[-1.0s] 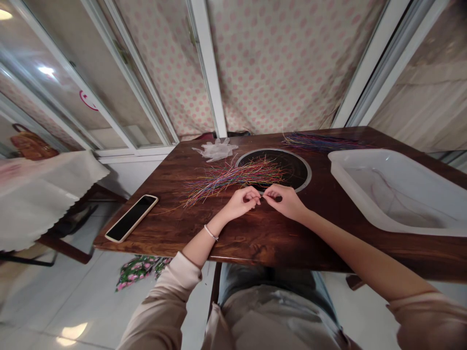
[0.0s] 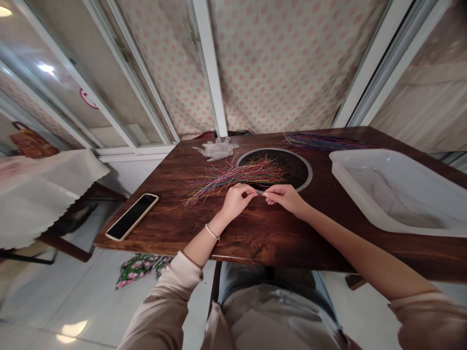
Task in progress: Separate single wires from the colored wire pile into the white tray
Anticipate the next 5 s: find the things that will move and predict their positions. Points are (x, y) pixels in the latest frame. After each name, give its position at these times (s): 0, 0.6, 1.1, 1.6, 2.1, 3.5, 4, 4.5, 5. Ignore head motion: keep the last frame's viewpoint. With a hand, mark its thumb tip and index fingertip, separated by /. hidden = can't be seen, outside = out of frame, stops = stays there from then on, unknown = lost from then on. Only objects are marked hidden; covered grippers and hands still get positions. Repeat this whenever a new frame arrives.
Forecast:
thin dark wire: (260, 194) (262, 195) (262, 195) (262, 194) (253, 181) (395, 177) (399, 169) hidden hidden
left hand: (257, 194)/(258, 196) (259, 194)/(258, 197) (260, 195)/(258, 197) (263, 196)/(258, 196) (257, 157)/(251, 165) unknown
right hand: (263, 195)/(263, 197) (264, 195)/(262, 197) (264, 196)/(262, 197) (264, 194)/(263, 197) (262, 187)/(255, 185) (424, 187)/(409, 194) (429, 181)/(411, 188) (303, 184)/(293, 200) (235, 216)/(231, 234)

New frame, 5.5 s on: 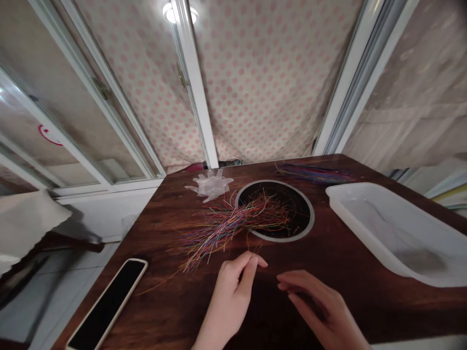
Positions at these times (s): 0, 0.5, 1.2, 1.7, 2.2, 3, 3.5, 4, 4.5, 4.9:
thin reddish wire: (272, 272) (283, 242) (281, 244) (280, 240) (283, 239) (282, 239) (283, 241) stops
left hand: (258, 256)/(268, 267) (283, 244)/(288, 258) (278, 243)/(280, 247) (276, 240)/(279, 242) (277, 240)/(282, 242) (275, 240)/(281, 244) (274, 241)/(278, 243) (281, 243)/(282, 246) (278, 244)/(280, 245) (275, 244)/(280, 246)
right hand: (291, 292)/(278, 281) (290, 240)/(281, 244) (283, 241)/(282, 248) (288, 238)/(284, 239) (289, 239)/(290, 239) (291, 239)/(285, 240) (291, 241)/(283, 243) (289, 240)/(286, 240) (290, 242)/(283, 242) (289, 244)/(287, 250)

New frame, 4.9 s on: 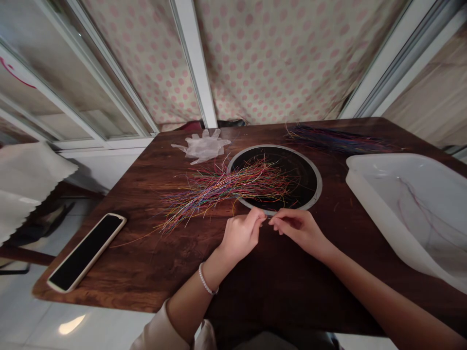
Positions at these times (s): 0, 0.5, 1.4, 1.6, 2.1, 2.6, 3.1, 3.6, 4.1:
left hand: (259, 218)/(264, 221) (262, 220)/(265, 222) (263, 219)/(272, 222) (270, 222)/(276, 222) (265, 218)/(269, 220) (261, 219)/(267, 223) (261, 219)/(265, 225) (262, 219)/(265, 226) (258, 216)/(262, 218)
right hand: (273, 221)/(270, 227) (275, 222)/(278, 232) (278, 214)/(285, 225) (279, 214)/(286, 224) (278, 215)/(285, 226) (276, 217)/(280, 226) (273, 216)/(278, 226) (271, 217)/(278, 226) (282, 205)/(288, 216)

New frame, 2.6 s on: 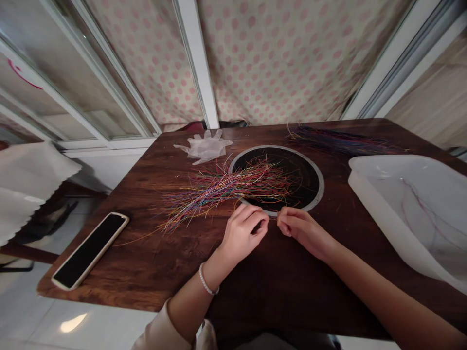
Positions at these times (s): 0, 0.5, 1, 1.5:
right hand: (278, 217)/(282, 227) (275, 217)/(280, 226) (273, 218)/(280, 227) (285, 206)/(290, 217)

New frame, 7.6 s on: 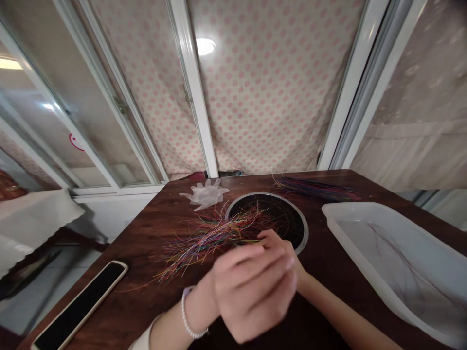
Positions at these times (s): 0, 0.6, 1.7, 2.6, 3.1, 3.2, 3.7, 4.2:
yellow wire: (244, 241) (201, 274) (201, 273) (244, 251) (310, 201) (321, 192) (277, 207) (268, 192)
red wire: hidden hidden hidden (269, 256) (273, 241) (274, 238) (277, 225) hidden
left hand: (275, 278)/(292, 277) (251, 270)/(256, 261) (255, 275)/(260, 278) (246, 262)/(248, 264) (245, 262)/(243, 238) (249, 266)/(251, 244) (258, 277)/(267, 268) (261, 279)/(270, 279)
right hand: (259, 247)/(253, 248) (266, 271)/(261, 275) (266, 286)/(253, 277) (290, 236)/(292, 234) (318, 218)/(323, 219) (315, 218)/(320, 219) (296, 231)/(298, 228) (316, 222)/(325, 218)

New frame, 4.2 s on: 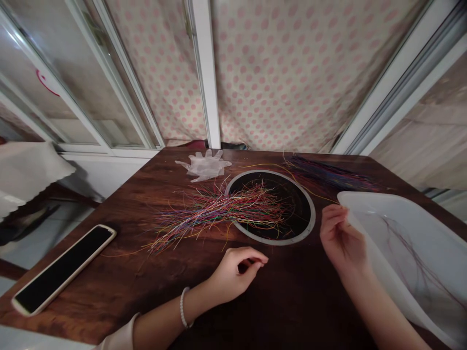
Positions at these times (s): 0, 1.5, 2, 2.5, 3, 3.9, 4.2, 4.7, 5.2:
yellow wire: (281, 170) (207, 233) (206, 234) (200, 250) (197, 255) (197, 257) (202, 247) (200, 252) (185, 270)
red wire: hidden hidden hidden hidden hidden hidden (254, 299) (237, 299) (220, 315)
left hand: (260, 263)/(269, 264) (255, 242)/(254, 247) (257, 246)/(248, 248) (261, 251)/(257, 254) (259, 253)/(261, 251) (263, 254)/(264, 257) (267, 260)/(260, 257) (263, 257)/(263, 255) (257, 253)/(257, 255)
right hand: (338, 212)/(350, 208) (268, 243)/(267, 243) (265, 248)/(266, 250) (266, 248)/(266, 251) (264, 249)/(264, 248) (264, 251)/(262, 249) (263, 253)/(260, 255) (265, 250)/(262, 250) (265, 248)/(262, 247)

